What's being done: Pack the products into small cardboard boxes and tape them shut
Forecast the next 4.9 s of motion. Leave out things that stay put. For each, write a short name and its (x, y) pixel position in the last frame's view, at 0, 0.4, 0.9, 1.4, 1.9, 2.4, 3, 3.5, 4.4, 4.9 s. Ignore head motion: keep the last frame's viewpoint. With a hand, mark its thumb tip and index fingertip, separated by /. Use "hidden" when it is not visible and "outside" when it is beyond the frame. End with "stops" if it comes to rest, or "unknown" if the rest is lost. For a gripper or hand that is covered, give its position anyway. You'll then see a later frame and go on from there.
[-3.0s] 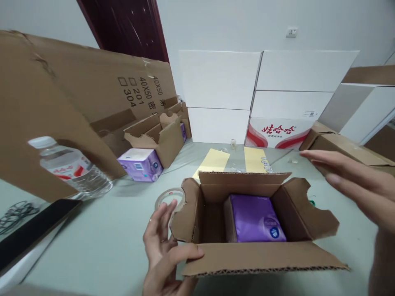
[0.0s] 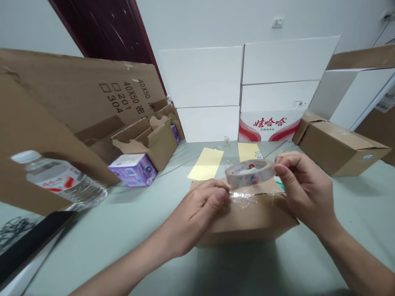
small cardboard box: (247, 214) (247, 214) (247, 214) (247, 214) (247, 214) (247, 214) (247, 214) (247, 214) (247, 214) (227, 213)
roll of clear tape: (249, 173) (233, 174) (216, 176) (218, 177) (213, 177) (218, 179) (211, 178) (209, 180) (157, 217) (150, 220)
green utility knife: (281, 185) (281, 185) (281, 185) (281, 185) (281, 185) (281, 185) (289, 165) (254, 186) hidden hidden
left hand: (228, 186)/(237, 201) (219, 170)/(222, 183) (209, 158)/(212, 158) (216, 165)/(218, 166) (217, 166)/(214, 166) (207, 174)/(211, 179) (203, 175)/(205, 179) (205, 175)/(206, 177) (157, 202)/(162, 199) (205, 266)/(171, 188)
right hand: (276, 166)/(279, 175) (266, 186)/(267, 192) (248, 192)/(245, 202) (244, 199)/(244, 206) (239, 246)/(231, 205) (255, 225)/(250, 204) (291, 173)/(282, 168) (264, 187)/(249, 180) (278, 191)/(275, 187) (287, 189)/(277, 183)

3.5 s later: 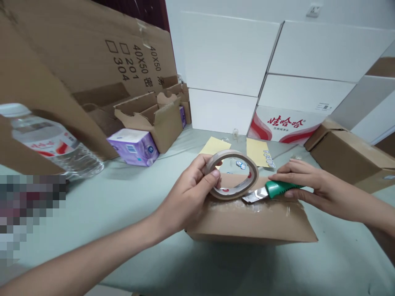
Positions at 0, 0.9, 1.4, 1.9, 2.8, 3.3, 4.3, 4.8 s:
small cardboard box: (250, 214) (250, 214) (239, 217) (232, 213) (208, 198) (211, 205) (201, 230) (206, 236)
roll of clear tape: (231, 175) (155, 202) stops
green utility knife: (275, 190) hidden hidden hidden (297, 202) stops
left hand: (222, 168)/(222, 170) (156, 186)/(162, 183) (209, 270)/(179, 176) (206, 258)/(206, 197) (161, 188)/(168, 181) (166, 191)/(172, 183) (158, 175)/(166, 173) (160, 173)/(169, 173)
right hand: (284, 192)/(265, 181) (286, 196)/(282, 191) (302, 198)/(288, 188) (294, 197)/(281, 189) (272, 196)/(266, 187) (275, 218)/(276, 218) (255, 185)/(256, 189) (257, 184)/(259, 190)

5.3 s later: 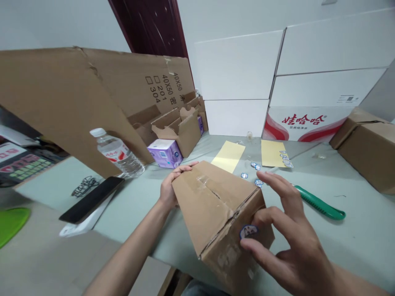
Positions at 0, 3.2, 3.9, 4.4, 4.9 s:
small cardboard box: (178, 132) (178, 132) (173, 139) (199, 156) (253, 211)
purple tissue pack: (165, 153) (193, 170) (263, 151) (332, 113) (254, 197)
left hand: (182, 173)/(190, 172) (188, 176)/(177, 154) (181, 141)/(173, 129) (170, 168)/(169, 172) (206, 208)/(214, 209)
right hand: (245, 234)/(256, 232) (243, 200)/(249, 158) (263, 164)/(275, 135) (334, 136)/(321, 113) (287, 236)/(270, 169)

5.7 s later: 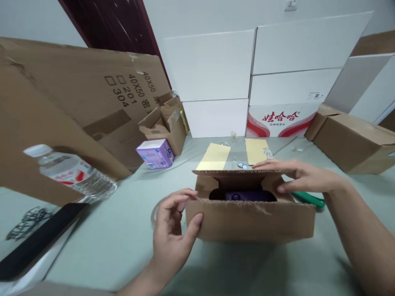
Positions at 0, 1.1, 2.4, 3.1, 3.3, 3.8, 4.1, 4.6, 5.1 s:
small cardboard box: (250, 207) (245, 210) (242, 212) stops
roll of clear tape: (157, 214) (157, 214) (157, 214) (155, 230) (154, 227) (162, 221) (142, 227) (215, 181) (226, 172)
left hand: (196, 212)/(188, 202) (226, 211)/(240, 196) (226, 216)/(241, 205) (160, 243)/(174, 211) (149, 249)/(168, 218) (154, 227)/(165, 224) (154, 229)/(158, 225) (226, 198)/(235, 184) (231, 197)/(243, 184)
right hand: (276, 192)/(253, 172) (230, 203)/(228, 215) (286, 269)/(263, 272) (261, 230)/(250, 187) (261, 231)/(250, 188) (262, 231)/(250, 187) (262, 231)/(251, 185) (255, 215)/(248, 181) (245, 179)/(251, 169)

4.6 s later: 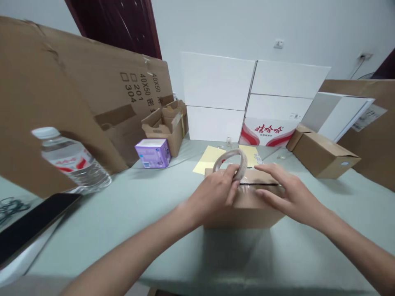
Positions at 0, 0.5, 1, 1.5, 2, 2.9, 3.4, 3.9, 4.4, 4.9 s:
roll of clear tape: (230, 167) (237, 162) (242, 157) (251, 138) (236, 157) (234, 157) (229, 156) (225, 159) stops
green utility knife: (288, 192) (288, 192) (288, 192) (288, 192) (288, 192) (288, 192) (288, 192) (288, 192) (276, 180) (257, 167)
left hand: (235, 182)/(240, 173) (238, 181)/(247, 173) (239, 177)/(245, 167) (241, 152)/(247, 168) (226, 149)/(225, 155) (227, 150)/(229, 152) (226, 143)/(226, 149) (222, 154)/(220, 157) (219, 151)/(220, 152) (218, 150)/(219, 147)
right hand: (256, 193)/(251, 170) (250, 167)/(254, 160) (258, 159)/(257, 165) (267, 145)/(266, 150) (265, 172)/(264, 176) (257, 185)/(248, 190) (251, 207)/(240, 187) (266, 214)/(252, 186) (277, 182)/(276, 183) (269, 173)/(253, 165)

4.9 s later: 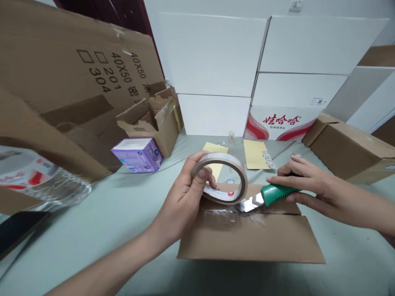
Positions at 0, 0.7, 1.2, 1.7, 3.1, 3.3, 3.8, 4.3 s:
small cardboard box: (250, 229) (250, 229) (255, 241) (216, 247) (214, 239) (215, 239) (212, 237) (214, 246)
roll of clear tape: (220, 178) (159, 200) (166, 206) hidden hidden hidden hidden hidden
green utility knife: (272, 194) (261, 183) (311, 206) stops
small blue and white sticker: hidden hidden (258, 188) (257, 187) (267, 253) (284, 291) (267, 232) (256, 241)
left hand: (207, 165)/(211, 156) (163, 185)/(158, 187) outside/(260, 202) (174, 274)/(222, 198) (168, 251)/(222, 172) (161, 252)/(220, 171) (158, 251)/(220, 170) (154, 259)/(219, 177)
right hand: (289, 197)/(264, 183) (284, 197)/(280, 192) (275, 230)/(262, 205) (263, 189)/(260, 188) (278, 257)/(281, 277) (280, 258)/(288, 275) (275, 231)/(274, 251) (248, 267)/(256, 171)

